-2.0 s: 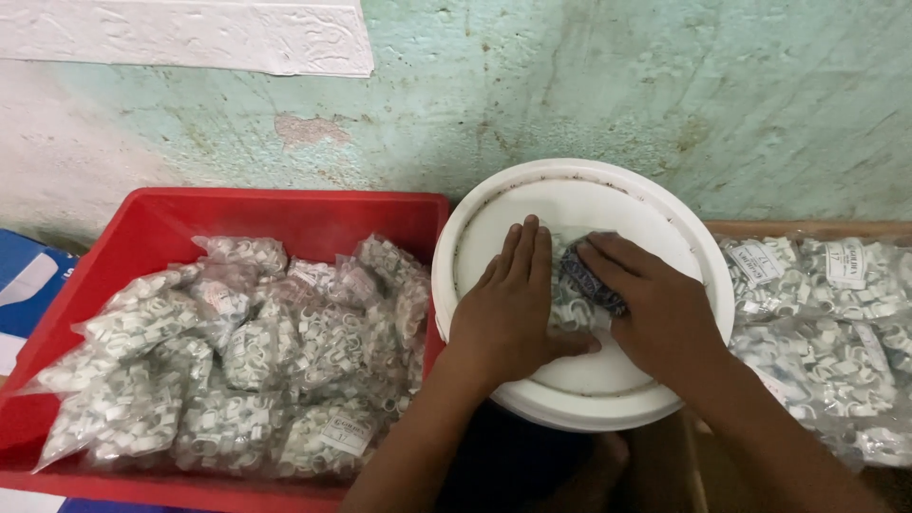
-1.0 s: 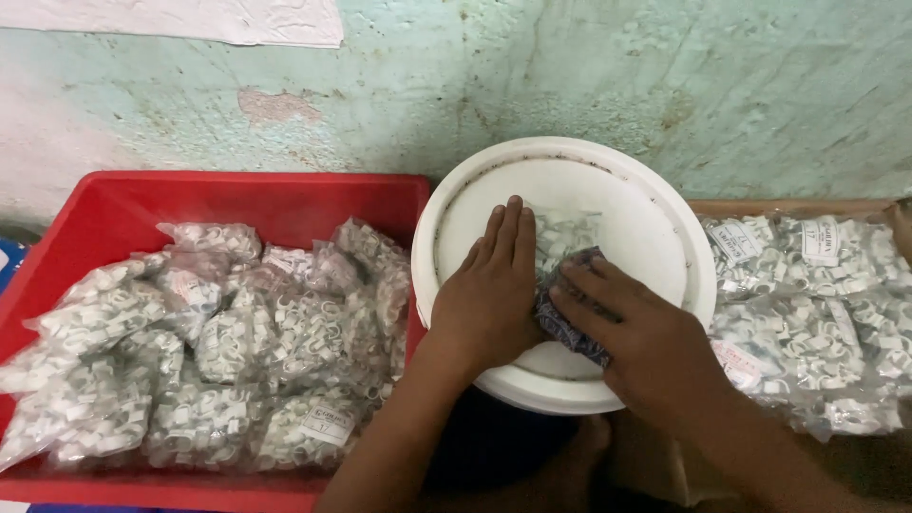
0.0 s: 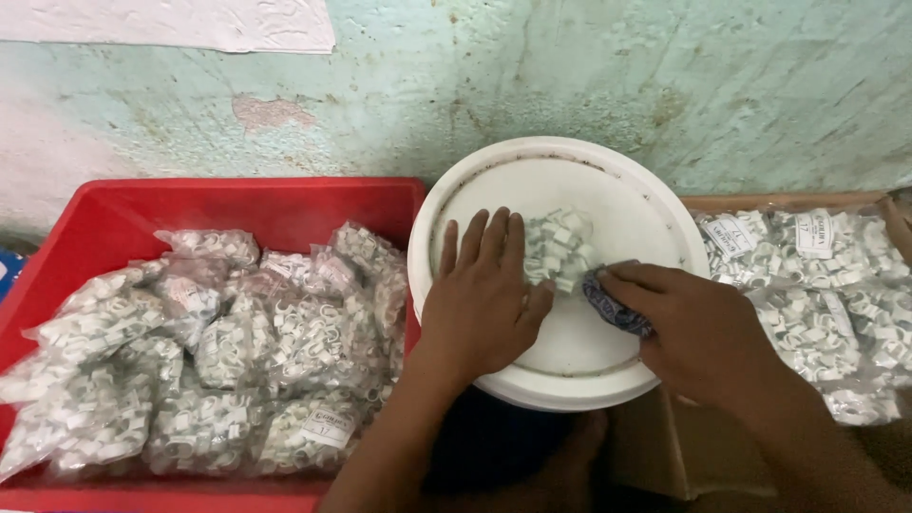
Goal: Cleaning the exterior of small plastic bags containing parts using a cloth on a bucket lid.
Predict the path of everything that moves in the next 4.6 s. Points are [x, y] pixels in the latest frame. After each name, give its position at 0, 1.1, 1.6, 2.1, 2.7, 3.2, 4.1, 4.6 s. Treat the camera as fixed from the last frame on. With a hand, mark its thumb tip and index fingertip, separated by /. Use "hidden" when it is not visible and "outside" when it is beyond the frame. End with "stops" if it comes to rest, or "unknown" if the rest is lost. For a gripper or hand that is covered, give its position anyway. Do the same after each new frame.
dark blue patterned cloth: [616, 299] [586, 305] [590, 251] [602, 265] [615, 279] [579, 229] [562, 246] [586, 310]
clear bag of white clips: [553, 252] [563, 263] [565, 268] [566, 267] [568, 267] [570, 270] [563, 275] [567, 262]
left hand: [543, 288]/[507, 220] [545, 322]/[527, 221] [567, 311]/[519, 225] [560, 313]/[522, 228] [561, 312]/[521, 226] [555, 316]/[526, 230] [559, 322]/[516, 225] [544, 318]/[513, 220]
right hand: [663, 334]/[605, 279] [633, 351]/[566, 293] [630, 290]/[585, 223] [642, 304]/[597, 237] [654, 325]/[609, 253] [622, 254]/[577, 203] [605, 263]/[547, 223] [630, 369]/[565, 309]

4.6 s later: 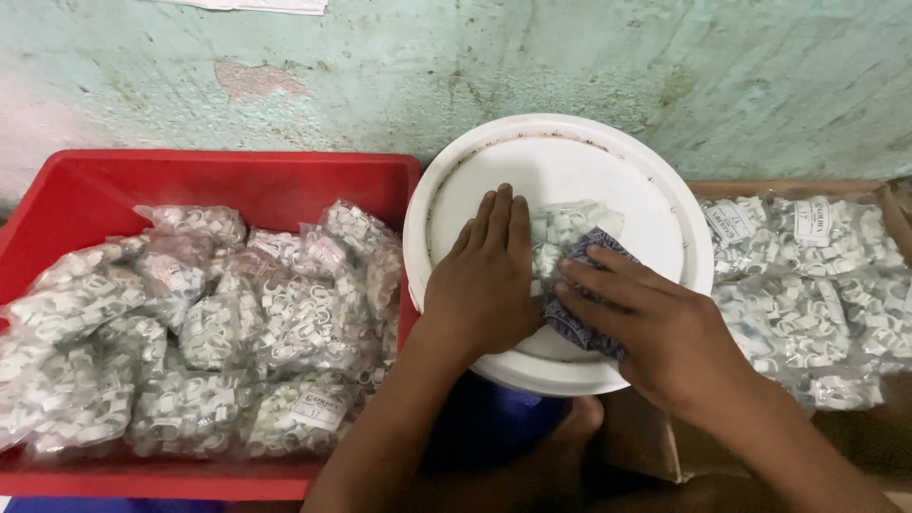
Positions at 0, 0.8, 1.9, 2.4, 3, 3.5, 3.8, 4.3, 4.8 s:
dark blue patterned cloth: [587, 294] [614, 253] [578, 265] [562, 225] [548, 210] [566, 275] [575, 216] [597, 282] [570, 242]
clear bag of white clips: [567, 245] [567, 253] [557, 242] [557, 269] [561, 267] [554, 237] [561, 259] [554, 249] [554, 254]
left hand: [543, 301]/[513, 201] [567, 304]/[507, 204] [554, 284]/[513, 208] [574, 314]/[509, 209] [570, 321]/[504, 208] [555, 319]/[508, 209] [568, 314]/[506, 208] stops
right hand: [629, 353]/[566, 292] [656, 302]/[608, 224] [617, 309]/[556, 247] [581, 252]/[546, 218] [585, 223]/[537, 201] [618, 319]/[553, 270] [621, 249]/[564, 194] [649, 329]/[589, 257] [629, 285]/[552, 242]

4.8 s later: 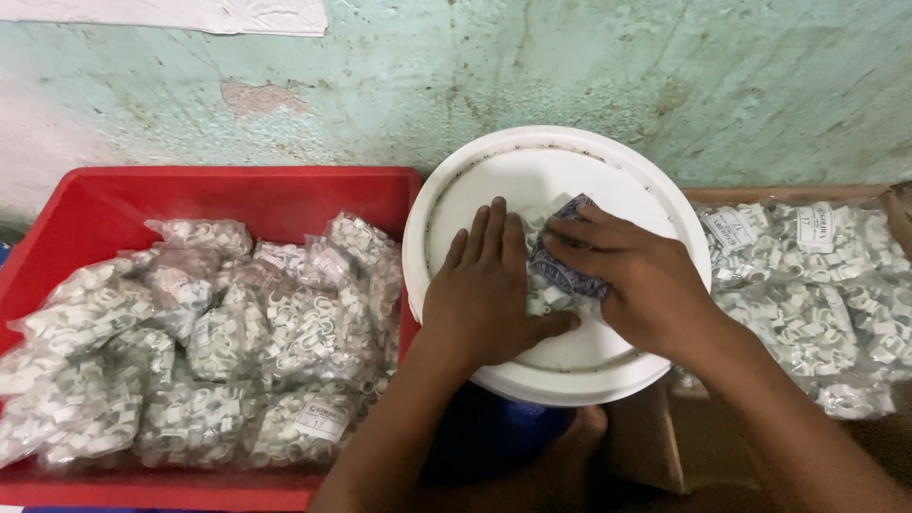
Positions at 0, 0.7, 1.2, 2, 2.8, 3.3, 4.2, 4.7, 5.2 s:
dark blue patterned cloth: [571, 249] [640, 225] [623, 205] [602, 230] stops
clear bag of white clips: [556, 261] [562, 266] [555, 269] [737, 260] [706, 254] [670, 256] hidden hidden hidden
left hand: [569, 321]/[505, 216] [546, 346]/[523, 202] [485, 291]/[525, 228] [724, 261]/[699, 278] [689, 300]/[679, 289] [669, 301]/[654, 296] [801, 278]/[806, 248] [83, 326]/[155, 241] [196, 310]/[228, 318]
right hand: [630, 291]/[553, 249] [692, 270]/[636, 200] [629, 296]/[576, 261] [803, 299]/[780, 233] [726, 258]/[736, 249] [684, 283]/[676, 262] [738, 229]/[737, 195] [241, 324]/[195, 273] [220, 332]/[244, 293]

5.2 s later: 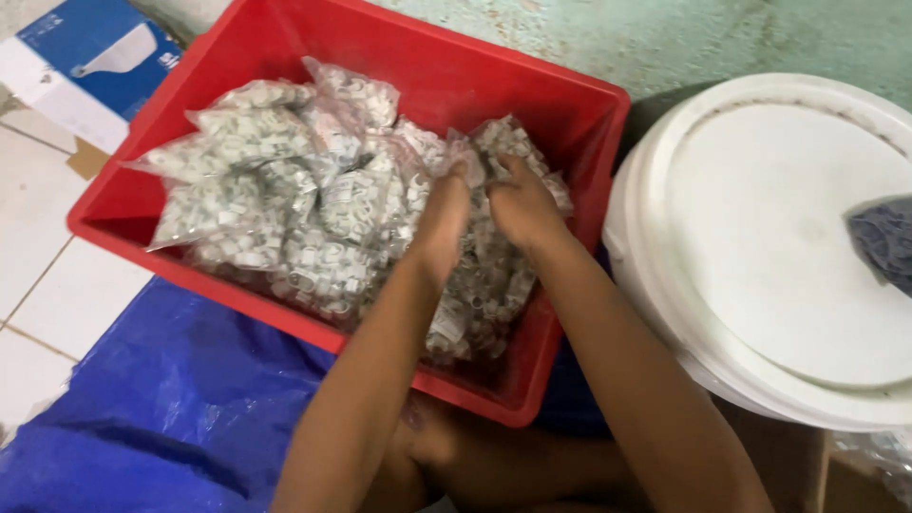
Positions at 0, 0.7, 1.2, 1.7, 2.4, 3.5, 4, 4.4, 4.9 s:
dark blue patterned cloth: [886, 242] [886, 242] [886, 242] [886, 242] [911, 241] [793, 299] [823, 235] [827, 271] [789, 311]
clear bag of white clips: [487, 207] [489, 185] [555, 154] [764, 223] [794, 266] [782, 249] [766, 271] [771, 271] [781, 268]
left hand: [465, 156]/[461, 178] [450, 129]/[460, 148] [549, 155]/[558, 156] [864, 203]/outside [877, 336]/[850, 175] [773, 315]/[811, 183] [818, 365]/[844, 187] [811, 373]/[858, 192] [779, 357]/[873, 203]
right hand: [484, 187]/[497, 158] [479, 162]/[516, 147] [578, 178]/[635, 118] [854, 282]/[849, 208] outside [892, 375]/[845, 300] outside outside/[896, 271] [900, 373]/[860, 329]

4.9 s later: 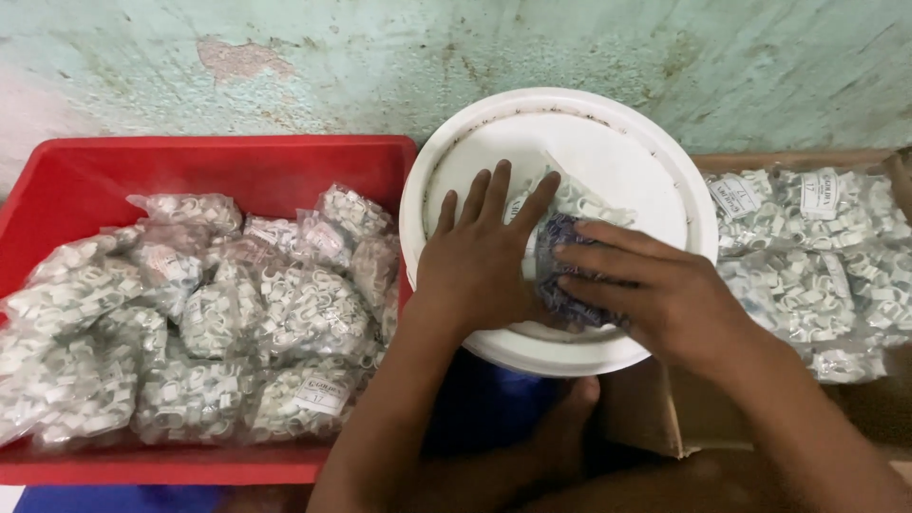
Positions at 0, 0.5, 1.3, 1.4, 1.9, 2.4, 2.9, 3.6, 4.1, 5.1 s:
dark blue patterned cloth: [576, 271] [633, 221] [580, 209] [582, 206] [548, 218] [563, 244] [525, 174] [535, 186] [615, 232] [633, 241]
clear bag of white clips: [563, 235] [561, 231] [552, 236] [552, 235] [545, 240] [548, 219] [551, 240] [552, 243] [556, 229] [565, 234]
left hand: [556, 324]/[548, 177] [569, 330]/[543, 172] [568, 327]/[514, 168] [569, 329]/[514, 167] [565, 328]/[504, 179] [568, 329]/[500, 182] [573, 328]/[502, 183] [570, 331]/[499, 184] [566, 334]/[507, 183] [579, 298]/[506, 179]
right hand: [619, 305]/[573, 284] [673, 258]/[634, 200] [614, 231]/[576, 192] [633, 233]/[580, 192] [589, 253]/[539, 206] [614, 281]/[553, 234] [557, 190]/[515, 163] [572, 195]/[521, 173] [661, 272]/[602, 222] [676, 290]/[611, 226]

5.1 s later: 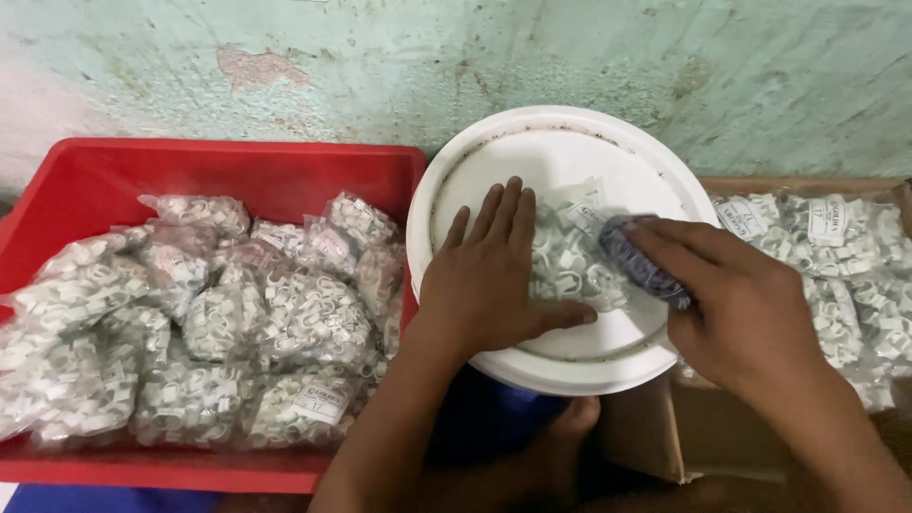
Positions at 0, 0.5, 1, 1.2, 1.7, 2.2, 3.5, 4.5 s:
dark blue patterned cloth: [643, 261] [572, 203] [589, 265] [577, 208] [612, 283] [589, 202] [568, 263] [659, 240]
clear bag of white clips: [574, 252] [577, 258] [563, 242] [577, 264] [571, 241] [577, 259] [565, 231] [583, 266]
right hand: [685, 314]/[622, 247] [612, 219]/[550, 190] [639, 304]/[567, 260] [623, 228]/[555, 194] [661, 337]/[596, 272] [620, 223]/[569, 182] [609, 290]/[551, 261] [713, 285]/[643, 216]

